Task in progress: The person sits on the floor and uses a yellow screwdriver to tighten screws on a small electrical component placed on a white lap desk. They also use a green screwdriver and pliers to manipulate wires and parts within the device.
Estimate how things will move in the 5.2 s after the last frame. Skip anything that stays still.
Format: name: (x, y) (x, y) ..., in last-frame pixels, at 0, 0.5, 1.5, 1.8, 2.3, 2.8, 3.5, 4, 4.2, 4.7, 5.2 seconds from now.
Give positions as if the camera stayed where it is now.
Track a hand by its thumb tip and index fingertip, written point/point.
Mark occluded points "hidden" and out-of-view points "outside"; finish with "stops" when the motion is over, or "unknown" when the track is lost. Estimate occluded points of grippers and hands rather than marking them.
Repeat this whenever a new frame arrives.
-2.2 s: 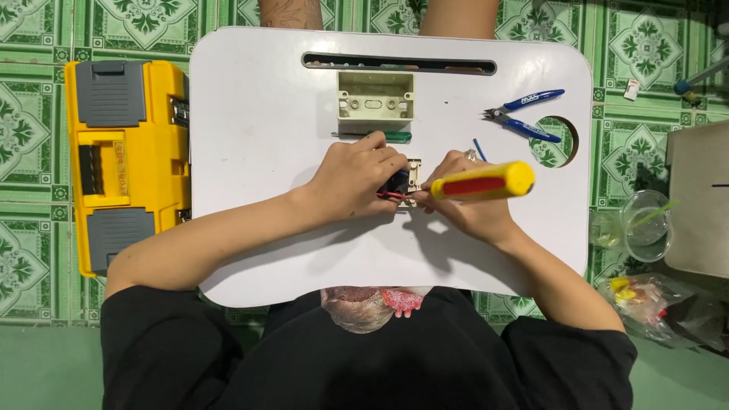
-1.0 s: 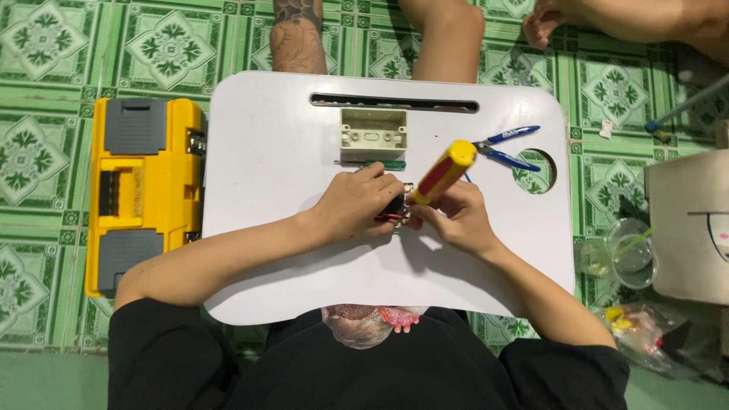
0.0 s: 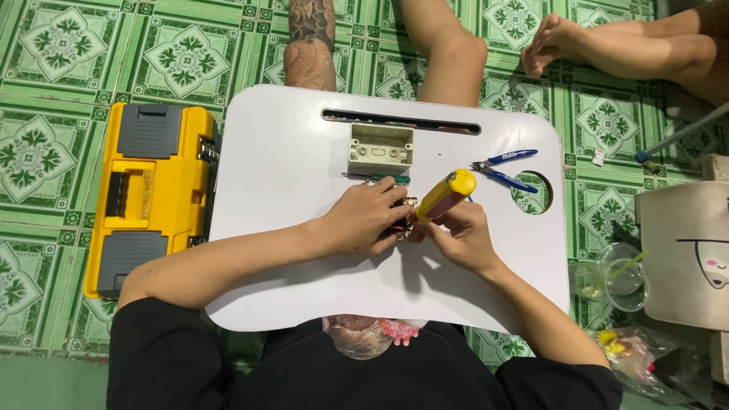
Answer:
yellow and red screwdriver: (437, 202) (442, 209) (436, 214) (434, 214) (438, 219) (438, 243) (448, 230) (436, 246) (429, 251) (441, 225) (434, 213)
left hand: (395, 235)/(403, 214) (401, 232)/(402, 212) (394, 239)/(400, 217) (393, 239)/(398, 216) (393, 241)/(398, 218) (393, 249)/(396, 225) (397, 243)/(397, 223) stops
right hand: (416, 223)/(413, 222) (411, 225)/(417, 225) (412, 230)/(411, 228) (410, 230)/(409, 223) (409, 232)/(414, 225) (405, 246)/(407, 234) (414, 236)/(412, 235) (415, 253)/(410, 243) (408, 254)/(408, 245) (405, 236)/(418, 232) (409, 228)/(412, 227)

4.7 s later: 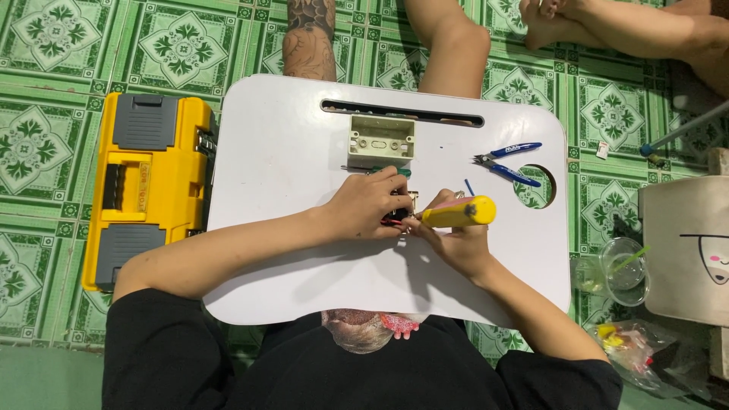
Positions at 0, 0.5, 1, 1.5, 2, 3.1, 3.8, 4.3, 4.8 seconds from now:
yellow and red screwdriver: (448, 214) (440, 201) (435, 205) (436, 210) (444, 210) (443, 207) (444, 201) (443, 210) (448, 199)

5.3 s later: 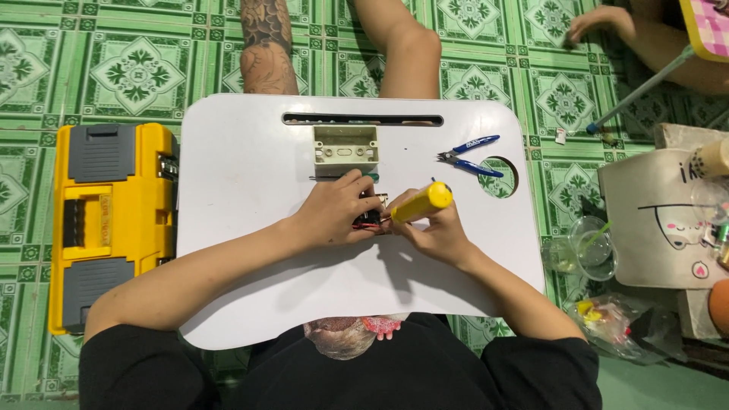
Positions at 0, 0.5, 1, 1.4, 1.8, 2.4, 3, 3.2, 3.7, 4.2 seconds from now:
yellow and red screwdriver: (412, 207) (409, 200) (413, 194) (414, 208) (423, 185) (423, 177) (419, 138) stops
wired electrical socket plate: (367, 215) (366, 215) (368, 216) (367, 216) (367, 215) (357, 211) (357, 154) stops
white lap desk: (357, 214) (357, 214) (357, 214) (357, 214) (357, 214) (357, 214) (358, 207) (358, 205) (364, 156) (370, 150)
left hand: (372, 234)/(372, 211) (370, 232)/(372, 210) (373, 234)/(371, 211) (373, 232)/(372, 211) (373, 232)/(371, 211) (346, 240)/(370, 197) (297, 327)/(318, 313) (298, 330)/(324, 312) (300, 278)/(309, 272) (247, 358)/(247, 339)
right hand: (386, 222)/(387, 218) (382, 217)/(383, 219) (383, 217)/(381, 210) (387, 223)/(387, 218) (389, 210)/(390, 204) (423, 211)/(429, 207) (410, 305)/(433, 304) (423, 307)/(427, 303) (415, 264)/(422, 256) (431, 310)/(424, 300)

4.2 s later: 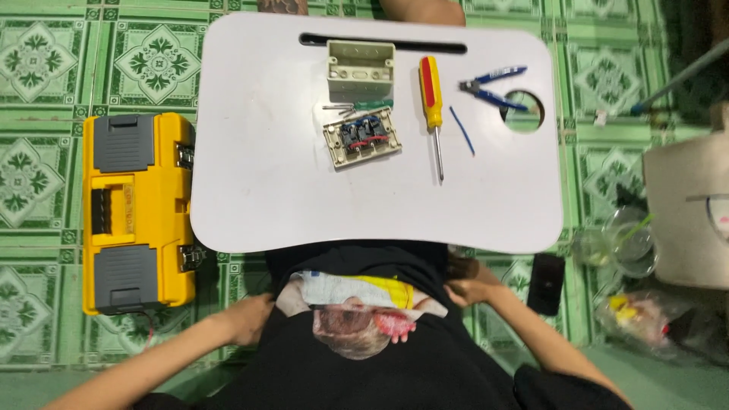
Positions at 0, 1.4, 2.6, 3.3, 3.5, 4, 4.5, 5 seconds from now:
white lap desk: (376, 134) (376, 134) (355, 175) (356, 163) (358, 172) (360, 176) (367, 185) (364, 173)
left hand: (263, 337)/(264, 319) (321, 278)/(298, 273) (261, 269)/(265, 267) (219, 220)/(222, 230) (226, 244)/(209, 261) (218, 222)/(215, 228) (350, 134)/(346, 93) (348, 139)/(341, 92)
right hand: (448, 297)/(440, 287) (471, 228)/(463, 221) (544, 258)/(545, 269) (506, 129)/(501, 120) (507, 126)/(499, 119) (510, 132)/(502, 124) (516, 132)/(513, 122) (515, 120)/(513, 114)

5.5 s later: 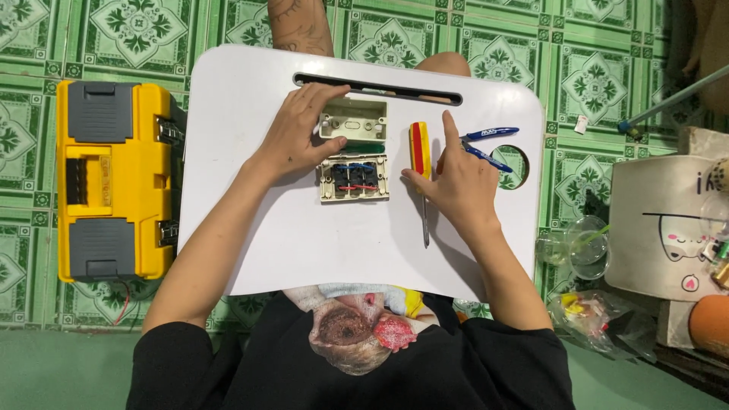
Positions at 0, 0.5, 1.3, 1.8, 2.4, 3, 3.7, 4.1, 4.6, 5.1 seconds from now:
small green screwdriver: (354, 148) (354, 148) (347, 146) (364, 139) (434, 170) (394, 182) (372, 202) (372, 202) (371, 197) (373, 196)
left hand: (348, 142)/(348, 93) (317, 133)/(314, 136) (313, 146)/(310, 146) (327, 124)/(322, 123) (370, 193)/(358, 157) (354, 169)/(351, 165) (350, 175)/(349, 171) (357, 170)/(348, 172) (353, 169)/(354, 167) (357, 169)/(359, 167)
right hand: (406, 172)/(446, 120) (409, 170)/(427, 125) (407, 169)/(426, 124) (392, 171)/(432, 122) (445, 169)/(433, 161) (383, 184)/(389, 178) (370, 204)/(366, 197) stops

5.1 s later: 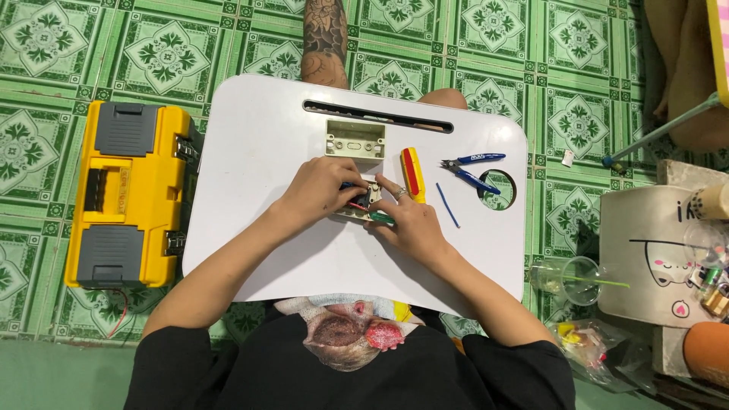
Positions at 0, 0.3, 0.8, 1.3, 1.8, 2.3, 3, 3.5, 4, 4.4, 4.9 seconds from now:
small green screwdriver: (376, 216) (382, 216) (395, 220) (453, 194) (426, 188) (419, 186) (421, 191) (415, 186) (413, 184) stops
left hand: (362, 189)/(364, 188) (369, 223)/(366, 189) (371, 197)/(382, 180) (353, 201)/(372, 182) (351, 179)/(368, 181) (349, 177)/(370, 185) (354, 180)/(370, 184) (354, 183)/(370, 181) (361, 195)/(372, 180) stops
right hand: (368, 224)/(370, 212) (372, 226)/(373, 214) (374, 216)/(379, 209) (469, 182)/(442, 177) (430, 187)/(424, 184) (430, 186)/(420, 183) (429, 191)/(424, 189) (424, 189)/(419, 185) (421, 187)/(418, 185) (416, 186)/(418, 184) (410, 187)/(412, 179)

